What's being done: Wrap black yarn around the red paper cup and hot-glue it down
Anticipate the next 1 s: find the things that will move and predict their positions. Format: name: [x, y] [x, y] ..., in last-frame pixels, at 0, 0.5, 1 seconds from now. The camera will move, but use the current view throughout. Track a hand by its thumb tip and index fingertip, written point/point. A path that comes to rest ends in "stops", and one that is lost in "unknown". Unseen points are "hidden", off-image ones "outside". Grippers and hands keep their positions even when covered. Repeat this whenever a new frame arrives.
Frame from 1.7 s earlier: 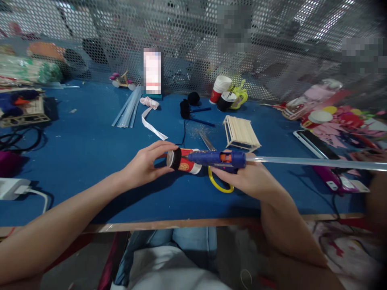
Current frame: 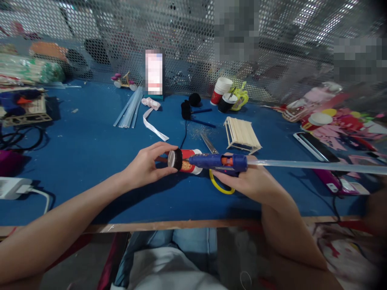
blue hot glue gun: [222, 163] [222, 160] [220, 154]
right hand: [215, 171]/[216, 175] [218, 169]/[212, 167] [213, 163]/[214, 165]

